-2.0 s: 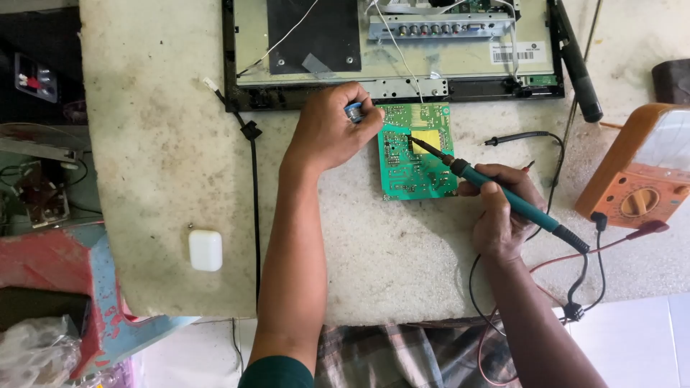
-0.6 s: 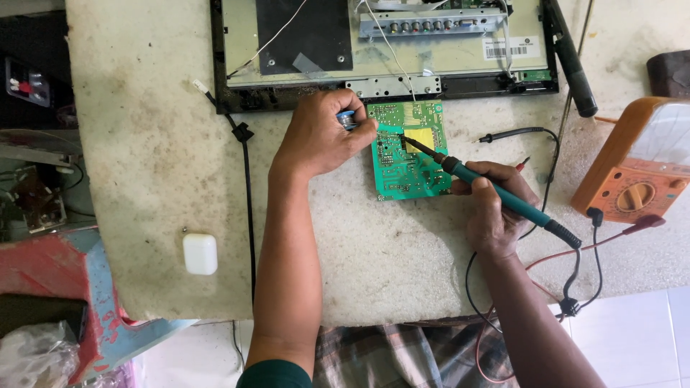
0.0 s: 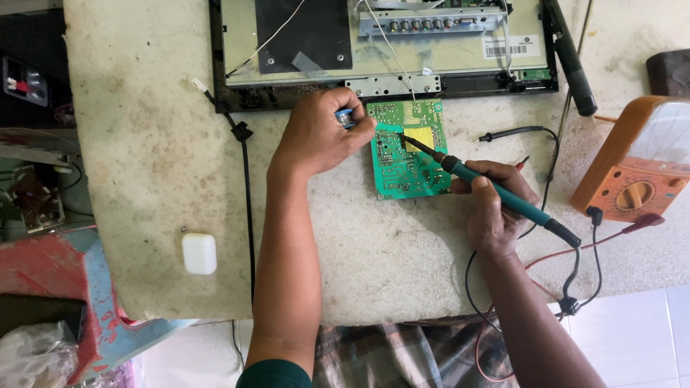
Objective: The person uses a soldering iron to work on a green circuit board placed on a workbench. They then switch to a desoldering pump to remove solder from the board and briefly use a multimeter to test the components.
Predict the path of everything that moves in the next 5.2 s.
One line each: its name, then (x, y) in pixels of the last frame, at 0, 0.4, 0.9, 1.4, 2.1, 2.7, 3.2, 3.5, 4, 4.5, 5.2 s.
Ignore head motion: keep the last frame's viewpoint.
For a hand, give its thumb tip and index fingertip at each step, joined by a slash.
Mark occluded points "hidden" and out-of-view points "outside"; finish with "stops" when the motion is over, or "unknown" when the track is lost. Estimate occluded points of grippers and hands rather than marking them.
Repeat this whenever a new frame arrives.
right hand: (478, 177)/(467, 164) (477, 176)/(467, 164) (478, 177)/(467, 164) (477, 177)/(468, 166) (484, 179)/(473, 166) (481, 179)/(470, 168) (480, 179)/(470, 167) (486, 181)/(475, 168) (485, 181)/(474, 169) (483, 181)/(473, 170) (489, 184)/(479, 172)

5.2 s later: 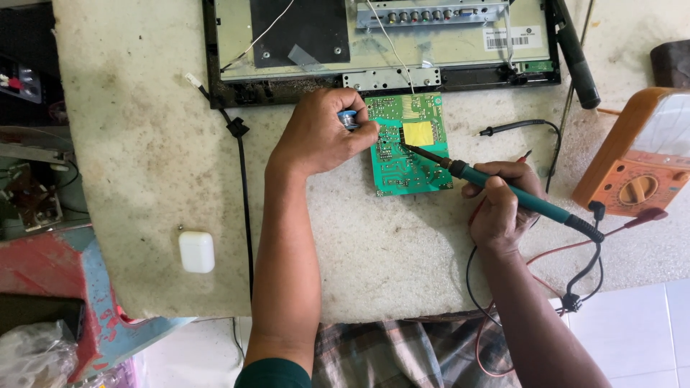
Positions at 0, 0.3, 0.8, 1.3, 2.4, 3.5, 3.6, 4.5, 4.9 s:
teal soldering iron: (505, 191) (504, 190) (503, 190) (495, 188) (491, 185) (491, 181) (491, 180) (487, 177) (483, 177)
blue solder wire spool: (348, 119) (348, 118) (349, 118) (341, 115) (340, 112) (344, 109) stops
left hand: (371, 127)/(364, 127) (370, 125)/(363, 127) (371, 127)/(366, 127) (368, 118)/(358, 124) (367, 113)/(356, 120) (373, 109)/(360, 115) stops
right hand: (490, 179)/(480, 167) (490, 180)/(481, 168) (489, 179)/(481, 168) (481, 175)/(471, 162) (480, 173)/(470, 159) (482, 171)/(471, 157) (480, 170)/(471, 156) (473, 167)/(467, 151) (465, 164)/(461, 148)

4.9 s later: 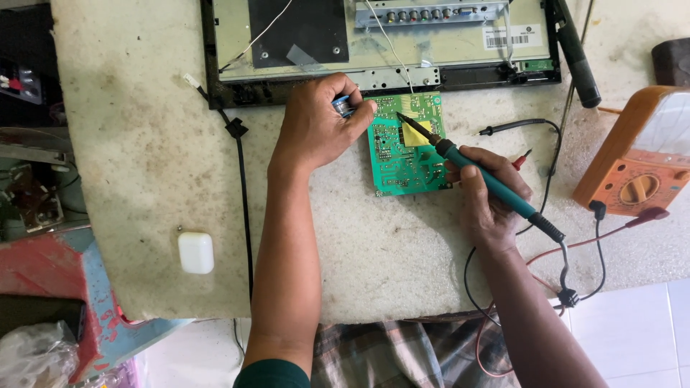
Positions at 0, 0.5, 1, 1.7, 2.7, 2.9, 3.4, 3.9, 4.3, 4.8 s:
teal soldering iron: (482, 177) (480, 176) (473, 175) (474, 171) (497, 173) (499, 171) (521, 179) (545, 129) (508, 102) (519, 126)
blue solder wire spool: (342, 106) (339, 104) (337, 105) (342, 103) (350, 109) (402, 139) (392, 146) (312, 112) (320, 99) (332, 98)
left hand: (371, 106)/(358, 113) (366, 103)/(355, 111) (364, 103)/(352, 111) (369, 99)/(355, 110) (381, 114)/(372, 120) (429, 156)/(417, 156) (435, 156)/(429, 161) (358, 110)/(354, 111) (343, 86)/(357, 85) (362, 83)/(363, 89)
right hand: (465, 164)/(461, 148) (465, 165)/(460, 149) (454, 168)/(451, 150) (461, 165)/(461, 144) (481, 161)/(485, 133) (454, 172)/(479, 149) (471, 177)/(513, 164) (525, 139)/(534, 108) (493, 105)/(493, 90) (486, 125)/(507, 109)

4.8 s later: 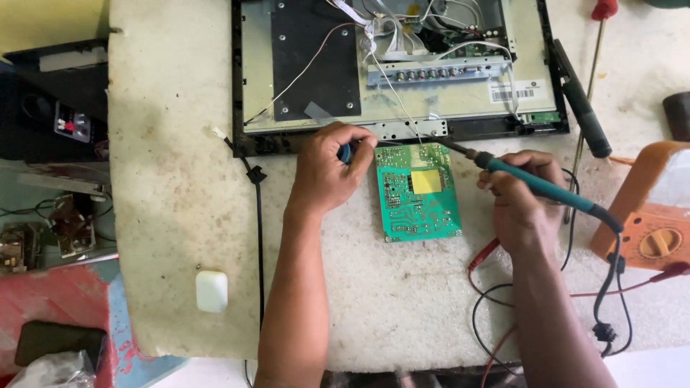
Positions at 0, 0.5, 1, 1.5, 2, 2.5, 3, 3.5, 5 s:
teal soldering iron: (526, 179) (517, 175) (513, 175) (510, 174) (508, 174) (509, 174) (509, 175) (509, 175) (500, 176)
left hand: (372, 140)/(374, 144) (377, 136)/(377, 142) (376, 140)/(371, 144) (377, 138)/(371, 145) (378, 139)/(371, 144) (378, 139)/(371, 146) (377, 140)/(370, 146) (372, 138)/(363, 150) (369, 140)/(360, 150)
right hand: (493, 177)/(513, 163) (496, 171)/(498, 161) (490, 170)/(491, 162) (485, 170)/(487, 162) (484, 170)/(486, 162) (483, 170)/(486, 162) (484, 171)/(487, 162) (488, 173)/(488, 164) (479, 173)/(481, 167)

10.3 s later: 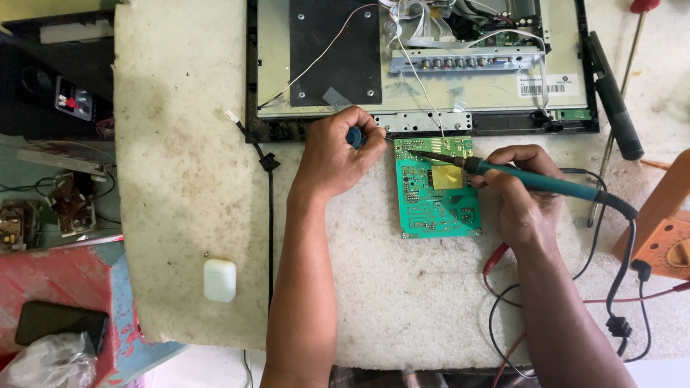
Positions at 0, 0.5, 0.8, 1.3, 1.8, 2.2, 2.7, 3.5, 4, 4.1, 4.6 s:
right hand: (492, 171)/(495, 163) (492, 172)/(494, 163) (480, 170)/(484, 161) (480, 171)/(484, 161) (486, 172)/(491, 161) (477, 172)/(482, 161) stops

